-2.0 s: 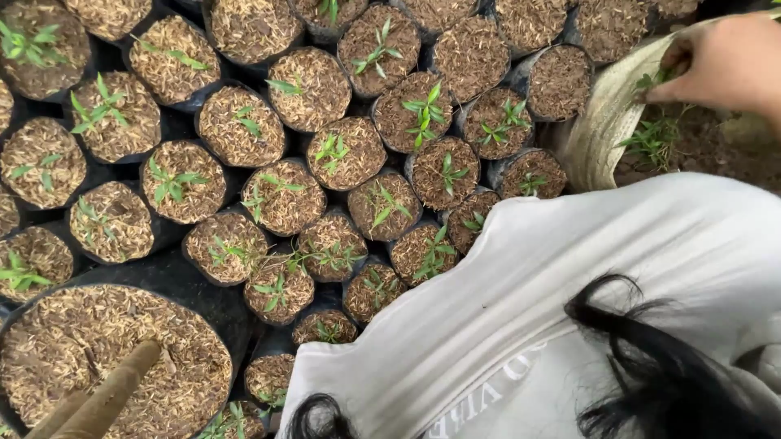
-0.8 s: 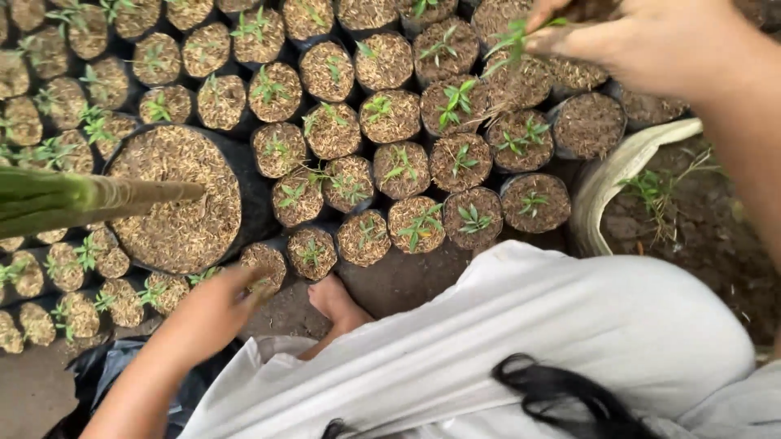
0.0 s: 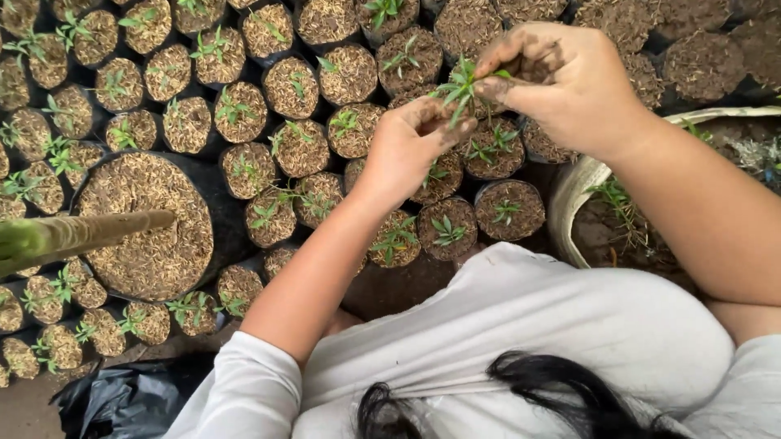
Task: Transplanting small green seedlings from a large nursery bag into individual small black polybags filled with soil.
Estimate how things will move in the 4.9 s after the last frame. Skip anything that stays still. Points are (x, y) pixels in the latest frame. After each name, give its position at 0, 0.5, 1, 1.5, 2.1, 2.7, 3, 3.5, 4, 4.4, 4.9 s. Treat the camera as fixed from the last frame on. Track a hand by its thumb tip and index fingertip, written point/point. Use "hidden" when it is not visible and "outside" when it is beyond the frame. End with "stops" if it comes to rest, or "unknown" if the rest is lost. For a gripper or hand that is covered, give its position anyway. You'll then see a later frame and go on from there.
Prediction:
small green seedling with roots: (461, 88) (461, 70) (467, 79) (461, 83) (470, 99) (567, 33) (543, 45) (530, 36) (526, 53) (524, 60) (536, 58)
left hand: (469, 128)/(464, 123) (463, 108)/(465, 105) (476, 119)/(474, 108) (477, 122)/(475, 113) (463, 133)/(451, 126) (476, 113)/(470, 91) (483, 123)/(470, 96) (492, 124)/(469, 93) (501, 126)/(462, 105) (501, 127)/(460, 111) (505, 131)/(464, 112)
right hand: (491, 93)/(484, 76) (503, 92)/(516, 45) (500, 93)/(509, 53) (491, 94)/(507, 62) (485, 119)/(489, 113) (559, 35)/(558, 32) (533, 63)/(534, 60) (523, 55)/(527, 48) (521, 68)/(519, 62) (514, 66)/(515, 61) (526, 67)/(526, 60)

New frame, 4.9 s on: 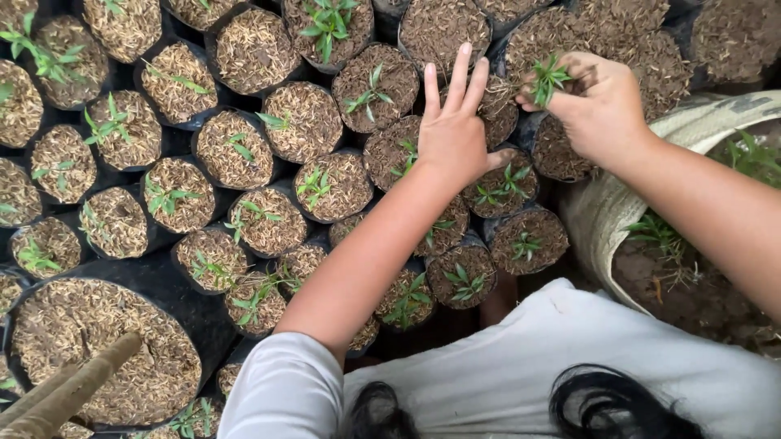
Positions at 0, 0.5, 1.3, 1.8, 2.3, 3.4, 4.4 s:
small green seedling with roots: (547, 79) (552, 90) (484, 117) (494, 105) (482, 119) (476, 116) (468, 110)
left hand: (508, 157)/(453, 138) (501, 154)/(445, 136) (489, 156)/(439, 128) (480, 165)/(459, 131) (472, 161)/(457, 128) (453, 104)/(455, 116) (444, 101)/(442, 114)
right hand: (534, 92)/(533, 83) (536, 103)/(538, 96) (499, 124)/(492, 108) (503, 112)/(500, 106) (497, 122)/(494, 118) (496, 134)/(481, 96) (493, 112)/(492, 100)

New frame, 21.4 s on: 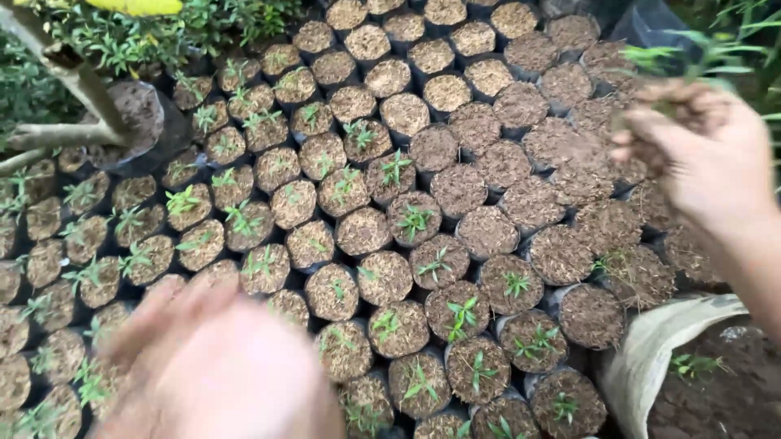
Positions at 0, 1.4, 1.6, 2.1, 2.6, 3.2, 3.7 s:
green seedling with two leaf clusters: (689, 61) (500, 219) (499, 219) (520, 186) (480, 222) (478, 218) (481, 207)
left hand: (187, 370)/(164, 305) (494, 262)/(477, 214) (498, 258)/(475, 216) (499, 248)/(472, 218) (496, 245)/(468, 206) (495, 244)/(463, 232) (493, 238)/(468, 212)
right hand: (647, 114)/(671, 101) (500, 215)/(500, 214) (498, 214)/(502, 216) (509, 201)/(514, 191) (489, 219)/(483, 204) (486, 212)/(487, 211) (491, 207)/(500, 208)

